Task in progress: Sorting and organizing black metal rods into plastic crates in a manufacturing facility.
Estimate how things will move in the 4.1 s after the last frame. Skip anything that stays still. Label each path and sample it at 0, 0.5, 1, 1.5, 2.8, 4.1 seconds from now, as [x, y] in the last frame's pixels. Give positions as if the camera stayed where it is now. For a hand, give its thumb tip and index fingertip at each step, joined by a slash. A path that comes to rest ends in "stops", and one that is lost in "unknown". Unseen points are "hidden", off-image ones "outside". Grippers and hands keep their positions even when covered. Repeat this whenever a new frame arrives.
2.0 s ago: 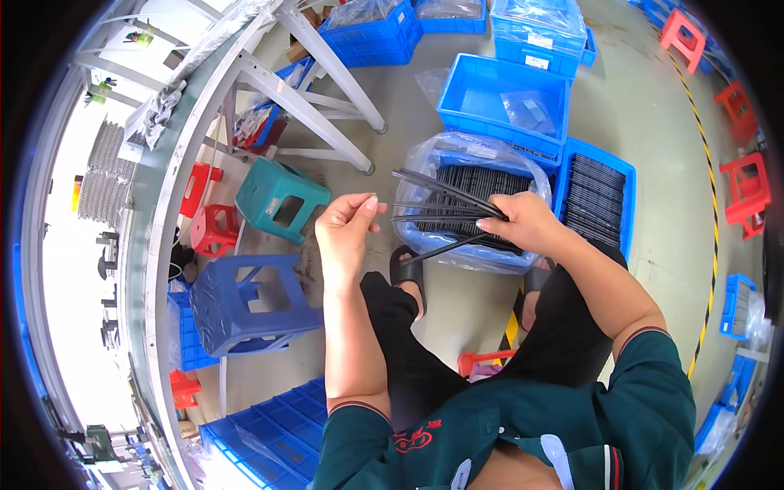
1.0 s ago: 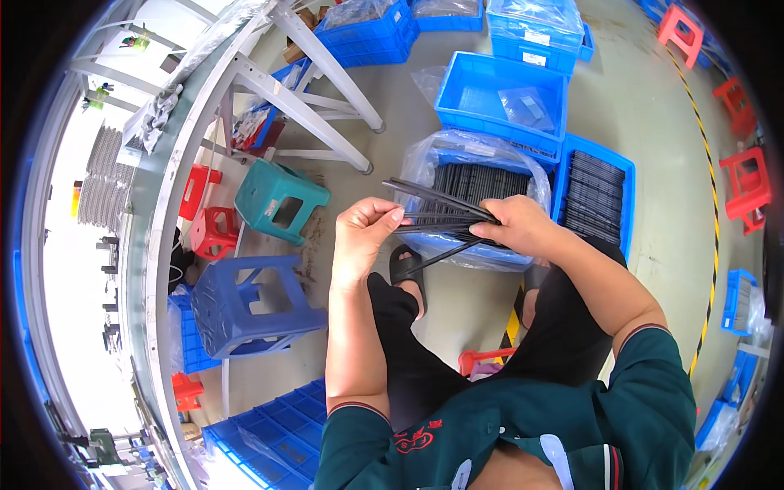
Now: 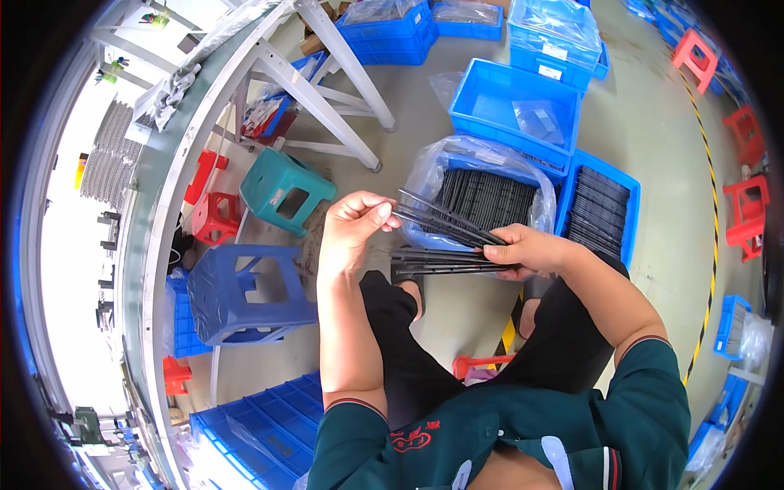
left hand: [387, 205]/[391, 204] [376, 213]/[388, 214] [389, 210]/[395, 200] [394, 222]/[394, 213] [389, 209]/[388, 203] [398, 211]/[403, 208]
right hand: [484, 249]/[490, 263] [493, 253]/[492, 266] [492, 246]/[489, 258] [487, 243]/[496, 262] [483, 263]/[501, 273] [489, 265]/[508, 273]

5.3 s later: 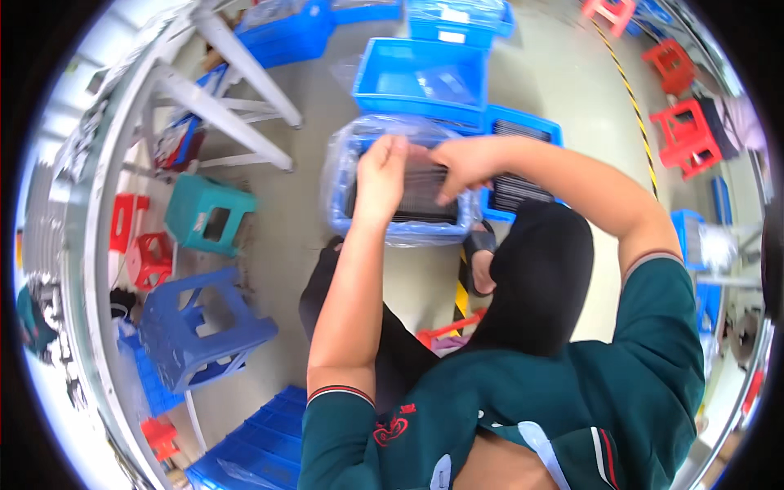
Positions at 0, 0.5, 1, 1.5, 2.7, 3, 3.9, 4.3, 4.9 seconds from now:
bundle of black metal rods: [420, 159] [509, 138] [518, 156] [520, 155] [522, 149] [523, 145] hidden hidden hidden
small metal pin: hidden hidden hidden hidden hidden hidden [339, 183] [299, 202] [289, 216]
left hand: [399, 139]/[414, 149] [357, 148]/[374, 157] [360, 153]/[369, 168] [353, 157]/[364, 169] [347, 158]/[357, 169] [348, 157]/[357, 168] [328, 174]/[341, 186] [288, 196]/[306, 205] [277, 211]/[297, 218]
right hand: [446, 204]/[454, 187] [510, 151]/[517, 150] [521, 159]/[518, 156] [526, 159]/[523, 153] [530, 150]/[532, 149] [532, 145]/[533, 144] [423, 160]/[415, 156] [372, 215]/[361, 212] [357, 219]/[353, 217]

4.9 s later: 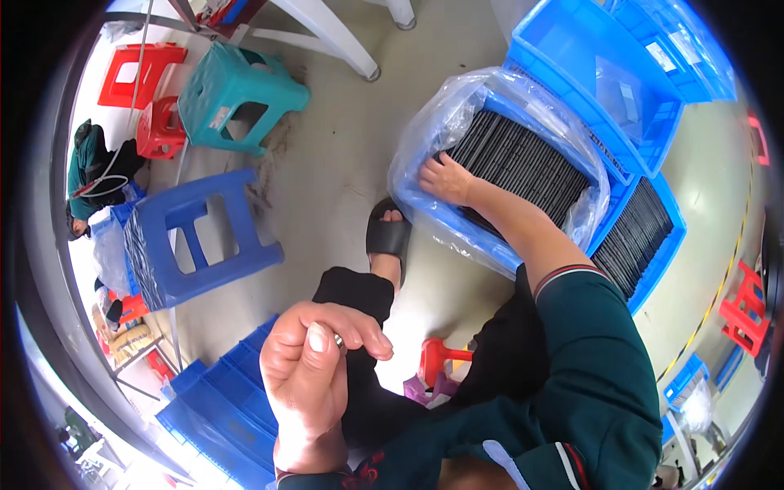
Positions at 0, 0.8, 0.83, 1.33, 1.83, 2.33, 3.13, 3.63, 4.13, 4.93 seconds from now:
bundle of black metal rods: hidden [452, 159] [453, 160] [461, 141] [565, 165] [579, 155] [560, 182] [611, 200] [656, 261] [573, 336]
small metal pin: [338, 341] [362, 328] [364, 327] [368, 327] [352, 346] hidden hidden hidden hidden hidden
left hand: [315, 329]/[353, 337] [341, 316]/[374, 326] [343, 315]/[376, 325] [345, 313]/[377, 324] [324, 327]/[366, 338] [338, 330]/[386, 345] [345, 279]/[401, 302] [360, 175]/[403, 212] [389, 233]/[419, 249] [402, 325]/[435, 325]
right hand: [431, 185]/[428, 179] [439, 190]/[438, 178] [437, 187]/[436, 177] [454, 152]/[455, 150] [543, 177]/[543, 170] [566, 183]/[565, 172] [577, 198]/[582, 192] [610, 266]/[602, 269] [617, 331]/[621, 324] [572, 361]/[597, 337]

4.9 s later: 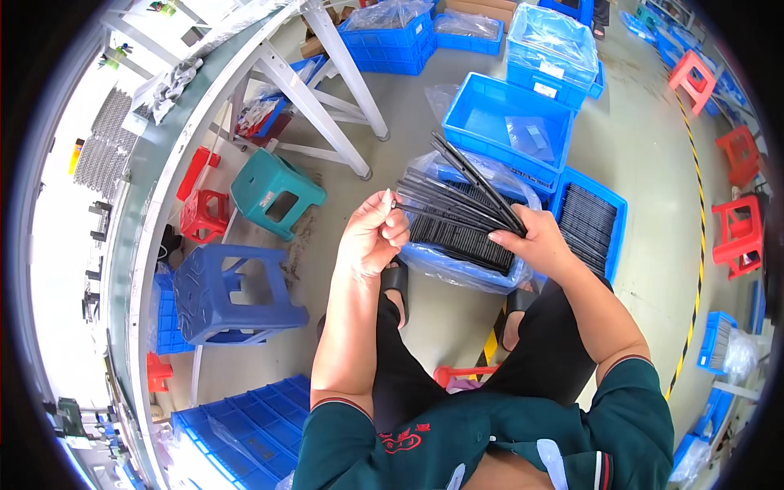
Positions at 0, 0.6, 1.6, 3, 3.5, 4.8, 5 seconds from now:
bundle of black metal rods: [466, 202] [472, 206] [467, 220] [466, 221] [464, 218] [544, 183] [540, 182]
single thin metal rod: hidden hidden hidden hidden hidden [494, 261] [511, 262]
left hand: [383, 192]/[397, 199] [392, 206]/[394, 202] [407, 213]/[408, 212] [396, 210]/[394, 212] [371, 201]/[375, 202] [458, 270]/[454, 280] [465, 288]/[464, 290]
right hand: [492, 237]/[508, 226] [498, 242]/[507, 236] [501, 252]/[508, 239] [494, 249]/[504, 249] [493, 247]/[503, 250] [543, 212]/[549, 224] [539, 214]/[545, 227]

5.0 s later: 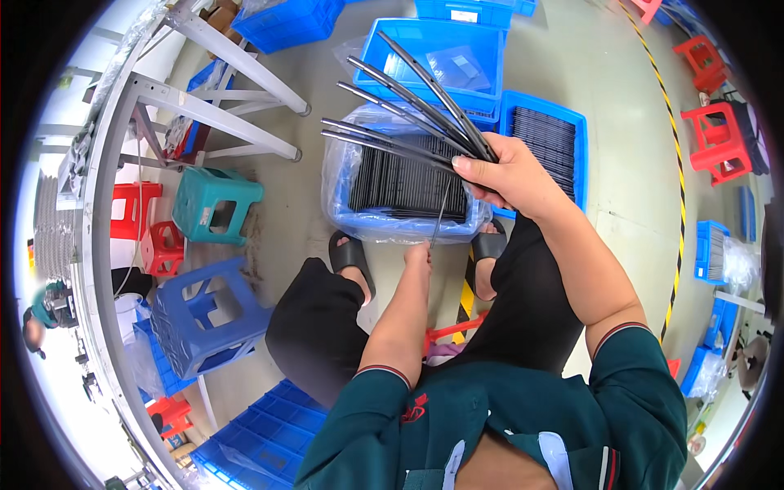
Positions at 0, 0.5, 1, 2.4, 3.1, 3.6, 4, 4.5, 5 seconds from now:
bundle of black metal rods: [423, 122] [366, 176] [351, 202] [342, 209] [337, 218] [339, 223] [338, 226] [345, 219] [337, 223]
single thin metal rod: [441, 212] [418, 245] [403, 254] stops
left hand: [409, 246]/[410, 248] [303, 195]/[299, 184] [236, 214]/[230, 192] [277, 220]/[278, 208] [248, 220]/[250, 209] [263, 232]/[261, 221] [254, 238]/[259, 229] [268, 224]/[272, 215] [272, 230]/[274, 219]
right hand: [432, 166]/[449, 177] [411, 201]/[429, 203] [396, 223]/[412, 224] [393, 222]/[411, 220] [384, 214]/[410, 226] [383, 220]/[410, 228] [384, 222]/[410, 227] [386, 214]/[414, 222] [379, 216]/[407, 227]

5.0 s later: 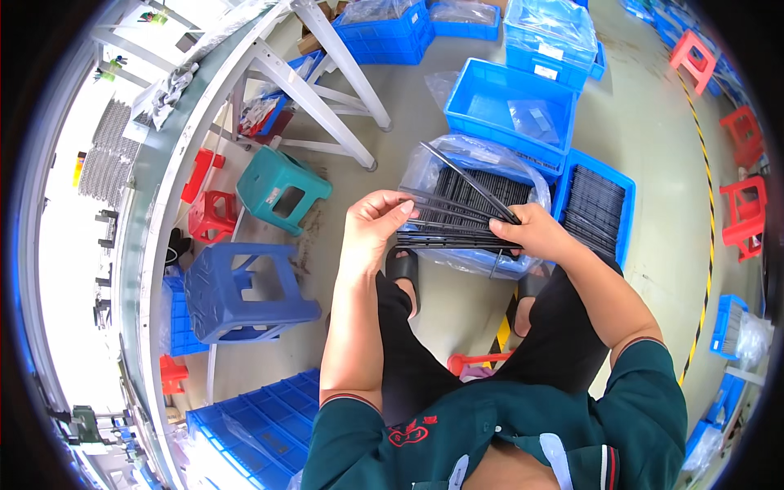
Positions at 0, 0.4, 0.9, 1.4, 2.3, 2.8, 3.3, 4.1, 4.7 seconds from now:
bundle of black metal rods: [459, 218] [459, 222] [461, 226] [461, 222] [450, 255] [455, 255] [448, 262] [451, 260] [449, 255]
left hand: [408, 204]/[410, 197] [386, 203]/[386, 194] [394, 208]/[395, 200] [404, 207]/[406, 199] [386, 197]/[391, 196] [404, 207]/[403, 204] [385, 206]/[385, 204] [371, 209]/[382, 209] [406, 218]/[408, 211]
right hand: [491, 224]/[507, 240] [490, 228]/[507, 244] [491, 232]/[511, 245] [493, 233]/[510, 245] [484, 253]/[491, 276] [488, 255]/[502, 278] [481, 261]/[495, 280] [484, 265]/[495, 271] [484, 264]/[492, 265]

